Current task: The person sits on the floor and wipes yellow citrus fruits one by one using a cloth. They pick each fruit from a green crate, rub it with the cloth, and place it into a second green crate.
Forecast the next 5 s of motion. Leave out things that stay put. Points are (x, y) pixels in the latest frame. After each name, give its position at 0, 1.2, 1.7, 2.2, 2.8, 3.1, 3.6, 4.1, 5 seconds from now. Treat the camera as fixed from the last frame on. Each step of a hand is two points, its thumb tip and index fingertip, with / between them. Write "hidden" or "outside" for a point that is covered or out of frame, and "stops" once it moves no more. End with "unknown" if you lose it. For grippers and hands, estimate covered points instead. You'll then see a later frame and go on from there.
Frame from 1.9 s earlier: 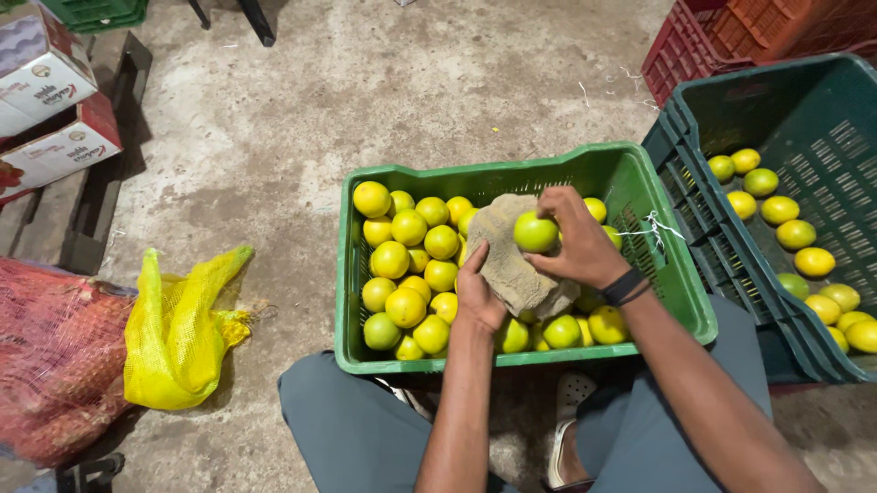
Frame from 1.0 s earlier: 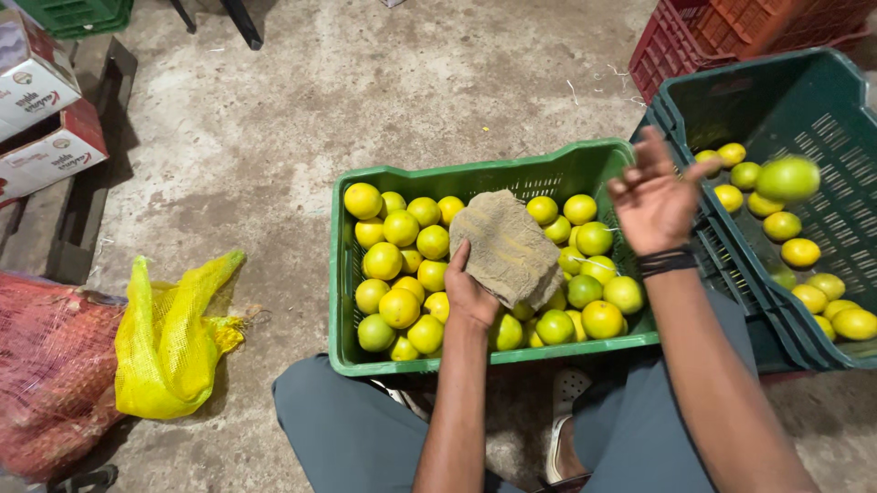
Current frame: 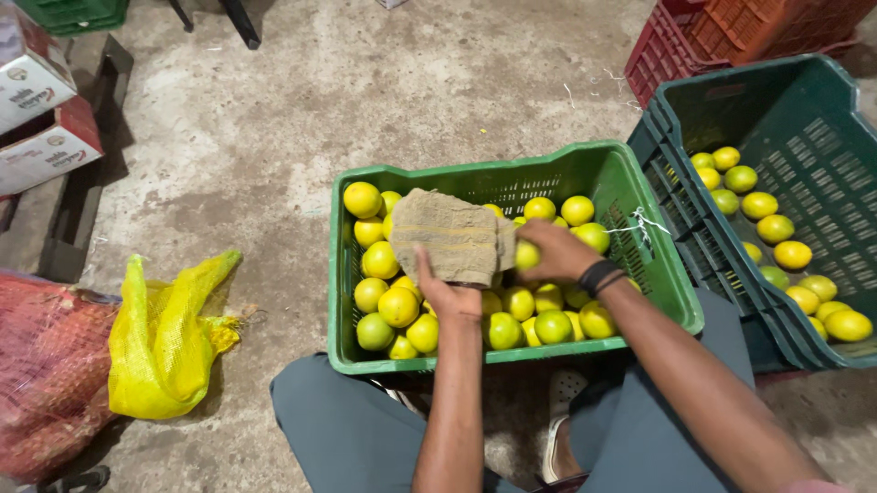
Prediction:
beige cloth: (448, 238) (482, 237) (491, 235) (494, 246) stops
yellow-green citrus fruit: (523, 255) (497, 236) (496, 255) (507, 216) (518, 225) (513, 232) (517, 223) (509, 223) (513, 251)
left hand: (416, 249)/(431, 227) (459, 240)/(480, 221) (464, 239)/(492, 224) (479, 239)/(498, 223) stops
right hand: (521, 274)/(511, 234) (509, 234)/(508, 207) (504, 243)/(491, 233) (510, 237)/(511, 193) (516, 227)/(527, 195) (506, 253)/(510, 206) (504, 244)/(513, 201) (506, 246)/(503, 201) (514, 276)/(494, 226)

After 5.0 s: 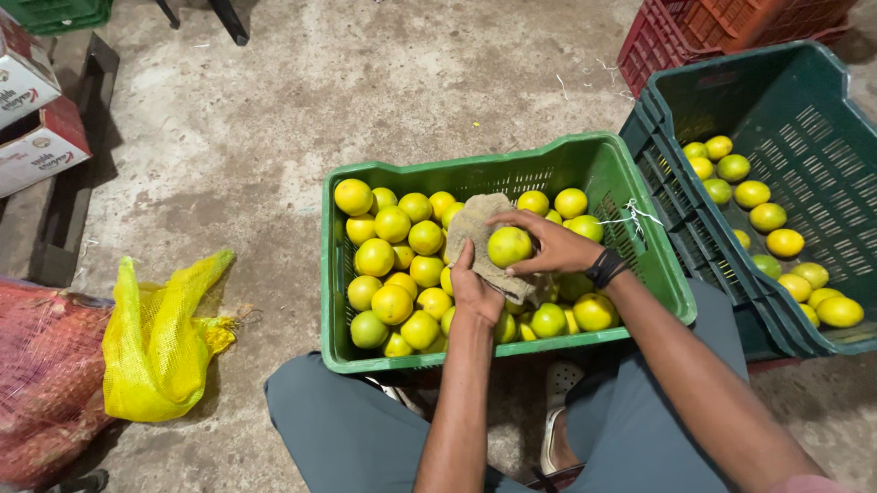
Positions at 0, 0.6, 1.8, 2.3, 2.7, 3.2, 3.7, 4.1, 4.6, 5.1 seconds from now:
beige cloth: (488, 246) (500, 254) (506, 252) (498, 252) stops
left hand: (468, 239)/(487, 222) (480, 242)/(503, 230) (474, 238)/(505, 229) (481, 239)/(501, 230) (475, 238)/(503, 232) (473, 236)/(500, 229) (473, 239)/(497, 226) (473, 239)/(498, 226) (471, 240)/(493, 227) (471, 239)/(490, 225)
right hand: (509, 273)/(489, 223) (506, 267)/(494, 234) (516, 273)/(496, 229) (513, 271)/(502, 221) (513, 281)/(495, 241) (513, 279)/(494, 240) (515, 279)/(499, 238) stops

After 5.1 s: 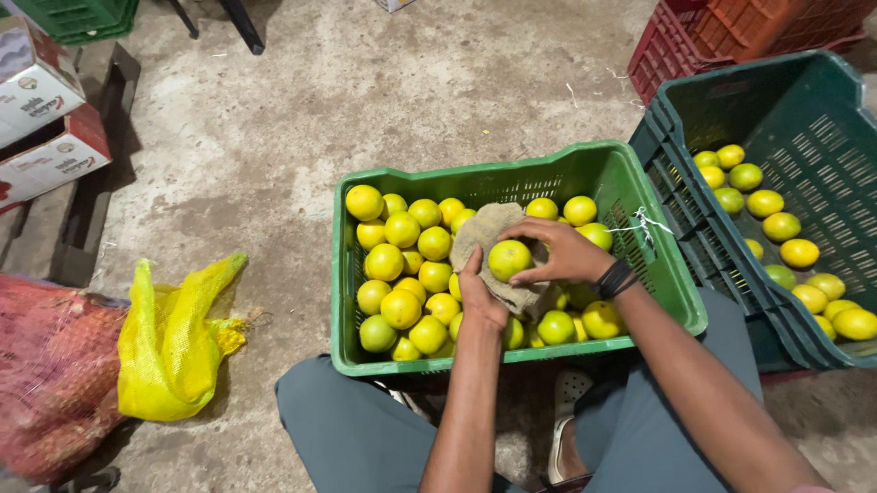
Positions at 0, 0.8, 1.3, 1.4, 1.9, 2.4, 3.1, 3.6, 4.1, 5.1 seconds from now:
yellow-green citrus fruit: (510, 260) (509, 250) (508, 256) (507, 253) (513, 253) (517, 241) (510, 252) (508, 249) (584, 178) hidden
left hand: (476, 245)/(495, 231) (475, 245)/(495, 230) (473, 244)/(492, 228) (472, 242)/(493, 227) (479, 244)/(499, 230) (481, 244)/(498, 229) (479, 247)/(500, 231) (479, 247)/(503, 235) (471, 251)/(491, 236) (454, 253)/(474, 232)
right hand: (515, 283)/(504, 239) (509, 274)/(500, 223) (511, 280)/(496, 232) (508, 281)/(496, 233) (508, 278)/(498, 234) (507, 266)/(505, 221) (516, 278)/(499, 236) (517, 266)/(517, 226) (588, 194)/(608, 166) (583, 260)/(581, 230)

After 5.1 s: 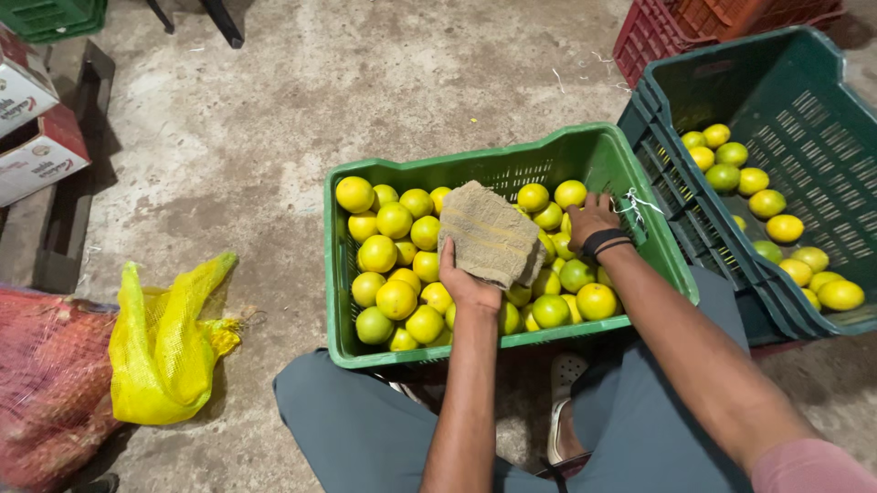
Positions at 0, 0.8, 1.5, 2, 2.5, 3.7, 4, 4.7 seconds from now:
beige cloth: (489, 236) (485, 240) (483, 233) (476, 217) (474, 215) (480, 225) stops
yellow-green citrus fruit: (586, 223) (496, 235) (488, 249) (492, 230) (488, 232) (506, 208) (490, 223) (514, 213)
left hand: (447, 240)/(466, 219) (463, 236)/(480, 219) (461, 234)/(488, 222) (457, 229)/(480, 209) stops
right hand: (576, 242)/(573, 213) (498, 253)/(494, 219) (500, 250)/(494, 226) (502, 238)/(494, 197) (501, 236)/(495, 200) (508, 237)/(507, 186) (506, 236)/(499, 192) (505, 235)/(515, 189)

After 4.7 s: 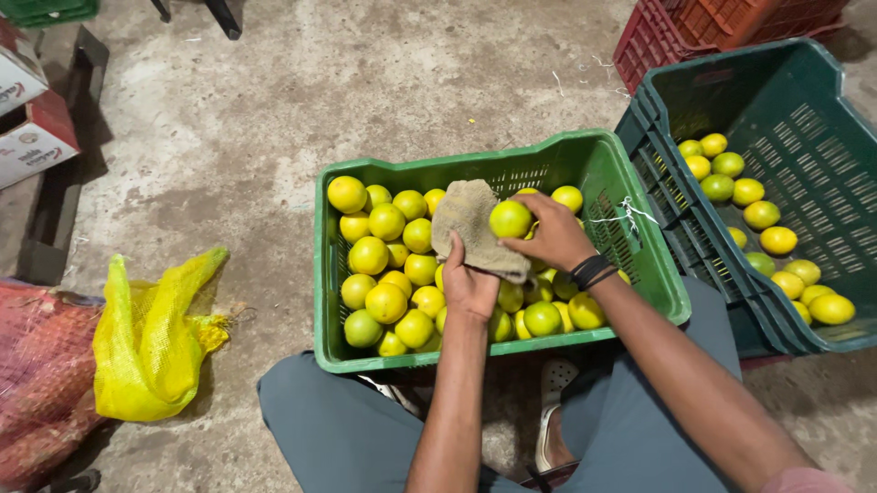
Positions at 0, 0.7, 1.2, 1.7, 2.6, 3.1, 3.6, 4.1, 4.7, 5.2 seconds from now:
beige cloth: (477, 230) (481, 229) (476, 231) (481, 229) (484, 233) (486, 237) (496, 235) (480, 241) stops
yellow-green citrus fruit: (510, 220) (501, 235) (493, 229) (496, 235) (501, 226) (504, 219) (513, 212) (493, 225) stops
right hand: (501, 242)/(512, 196) (498, 235)/(497, 218) (504, 229)/(508, 206) (507, 236)/(505, 221) (499, 232)/(502, 205) (499, 244)/(511, 194) (497, 239)/(516, 190) (491, 252)/(494, 203) stops

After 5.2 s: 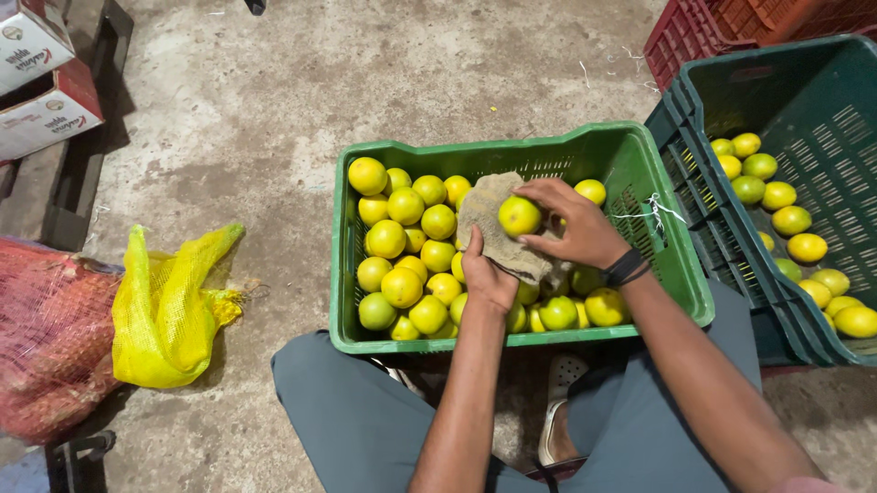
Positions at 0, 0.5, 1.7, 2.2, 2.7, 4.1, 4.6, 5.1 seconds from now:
yellow-green citrus fruit: (519, 216) (515, 224) (523, 219) (522, 231) (534, 228) (748, 121) (778, 239) (778, 239)
yellow-green citrus fruit: hidden hidden hidden hidden hidden (603, 257) (594, 260) (582, 266)
left hand: (474, 224)/(497, 206) (471, 223)/(497, 205) (472, 224)/(502, 205) (474, 226)/(503, 207) (480, 228)/(509, 213) (464, 229)/(492, 211) (454, 227)/(477, 205) (459, 220)/(478, 205)
right hand: (521, 244)/(517, 191) (518, 246)/(515, 193) (527, 251)/(526, 194) (526, 253)/(521, 200) (526, 253)/(531, 205) (762, 143)/(677, 104) (574, 258)/(586, 244) (574, 269)/(571, 246)

